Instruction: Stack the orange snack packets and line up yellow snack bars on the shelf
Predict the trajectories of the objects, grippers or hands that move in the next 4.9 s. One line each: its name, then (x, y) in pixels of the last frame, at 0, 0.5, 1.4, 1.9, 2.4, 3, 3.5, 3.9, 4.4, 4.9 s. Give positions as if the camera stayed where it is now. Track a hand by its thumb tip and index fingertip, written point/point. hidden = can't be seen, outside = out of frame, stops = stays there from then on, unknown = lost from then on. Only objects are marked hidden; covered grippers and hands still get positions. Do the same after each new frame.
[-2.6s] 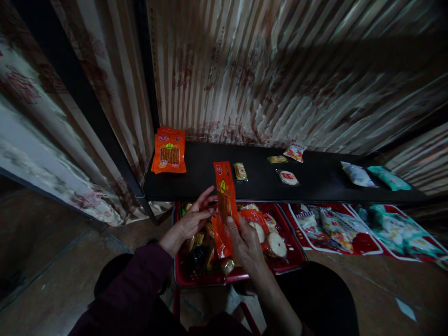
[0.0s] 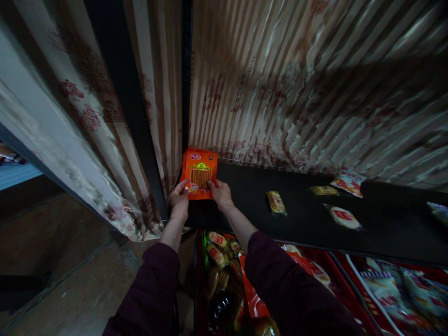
orange snack packet: (252, 294) (252, 294) (252, 294) (252, 294) (252, 294) (252, 294) (252, 294) (277, 300) (274, 302) (279, 295)
left hand: (189, 189)/(187, 180) (187, 191)/(185, 180) (184, 193)/(185, 181) (194, 194)/(195, 184) (193, 200)/(195, 184) (193, 200)/(194, 189) (234, 244)/(244, 246) (245, 269)/(247, 257) (239, 285)/(238, 277) (245, 303)/(241, 291)
right hand: (209, 181)/(207, 185) (207, 183)/(206, 188) (206, 186)/(209, 184) (201, 184)/(200, 171) (186, 172)/(190, 162) (193, 170)/(196, 161) (258, 227)/(252, 216) (287, 294)/(277, 278) (278, 303)/(278, 281) (266, 302)/(256, 276)

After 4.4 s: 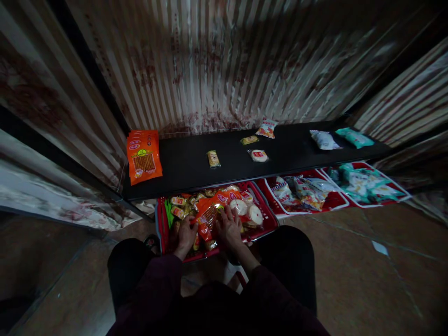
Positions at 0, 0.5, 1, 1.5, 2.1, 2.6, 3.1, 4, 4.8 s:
orange snack packet: (208, 220) (207, 215) (210, 215) (206, 216) (211, 218) (211, 212) (209, 207) (208, 208) (193, 211)
left hand: (195, 223)/(195, 218) (197, 230)/(196, 225) (199, 226)/(200, 226) (201, 224)/(197, 218) (204, 227)/(199, 216) (202, 222)/(198, 214) (199, 215)/(194, 204) unknown
right hand: (220, 222)/(221, 210) (211, 225)/(206, 213) (224, 219)/(224, 208) (220, 213)/(220, 207) (219, 213)/(219, 210) (219, 220)/(216, 213) (220, 217)/(216, 212) (212, 218)/(207, 207) (196, 234)/(194, 216)

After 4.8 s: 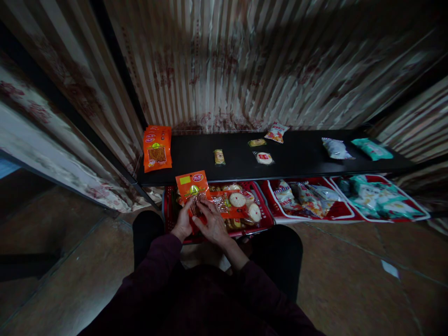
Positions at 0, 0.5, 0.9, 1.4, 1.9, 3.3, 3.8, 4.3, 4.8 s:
orange snack packet: (195, 198) (196, 204) (198, 205) (200, 206) (202, 204) (210, 202) (208, 202) (200, 199) (189, 195)
left hand: (193, 199)/(199, 199) (191, 200)/(200, 199) (192, 198)/(204, 198) (192, 194)/(207, 195) (200, 201)/(209, 200) (207, 206)/(200, 193) (201, 204)/(195, 200) (193, 200)/(189, 198) (181, 197)/(179, 197)
right hand: (195, 218)/(196, 203) (207, 212)/(205, 199) (207, 209)/(209, 195) (205, 208)/(207, 196) (202, 209)/(204, 195) unknown

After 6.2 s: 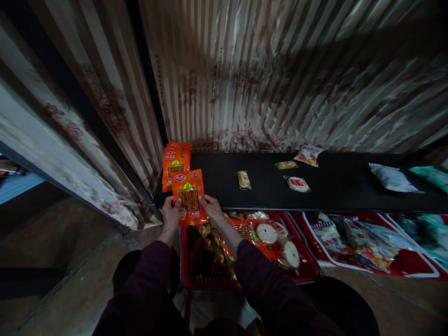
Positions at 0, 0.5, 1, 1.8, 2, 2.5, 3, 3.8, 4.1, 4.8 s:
orange snack packet: (189, 198) (183, 189) (180, 184) (177, 180) (177, 180) (177, 179) (176, 178) (177, 179) (176, 180) (176, 183)
left hand: (179, 199)/(177, 201) (174, 190)/(173, 190) (171, 185)/(169, 184) (168, 181)/(165, 175) (169, 181)/(164, 174) (178, 182)/(173, 174) (179, 185)/(174, 175) (180, 183)/(173, 174) (182, 186)/(176, 177) (235, 232)/(236, 223)
right hand: (198, 196)/(195, 198) (191, 190)/(190, 190) (189, 187)/(187, 186) (185, 183)/(186, 186) (185, 183)/(185, 185) (185, 184)/(189, 174) (176, 175)/(174, 169) (188, 184)/(187, 177) (216, 219)/(209, 209) (241, 250)/(237, 237)

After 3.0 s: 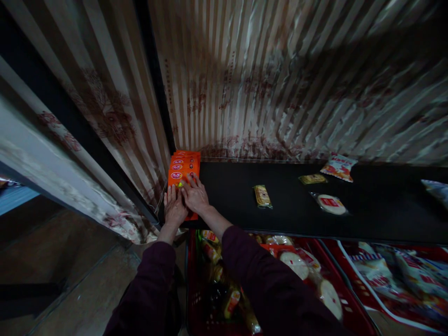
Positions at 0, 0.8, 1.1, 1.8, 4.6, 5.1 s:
orange snack packet: (274, 253) (274, 253) (274, 253) (267, 266) (270, 295) (276, 302)
left hand: (186, 201)/(180, 188) (187, 199)/(180, 187) (189, 202)/(183, 192) (254, 264)/(254, 250) (251, 299)/(249, 284) (252, 302)/(256, 277)
right hand: (183, 190)/(181, 182) (197, 202)/(195, 193) (230, 247)/(221, 234) (261, 287)/(254, 269) (282, 291)/(272, 284) (296, 293)/(274, 287)

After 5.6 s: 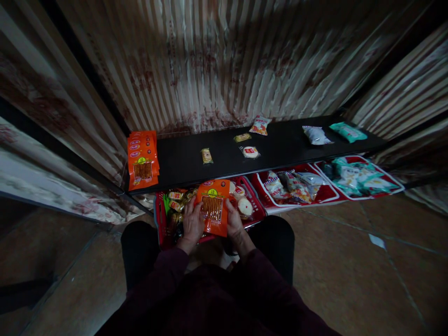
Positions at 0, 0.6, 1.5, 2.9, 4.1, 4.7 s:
orange snack packet: (213, 207) (210, 205) (196, 210) (204, 208) (212, 205) (204, 202)
left hand: (200, 214)/(204, 203) (208, 210)/(209, 203) (186, 203)/(200, 202) (196, 202)/(205, 202) (209, 211)/(202, 199) (197, 205)/(193, 202)
right hand: (224, 199)/(212, 200) (225, 199)/(209, 197) (208, 209)/(204, 204) (213, 208)/(210, 199) (217, 206)/(214, 200) (212, 205)/(211, 197)

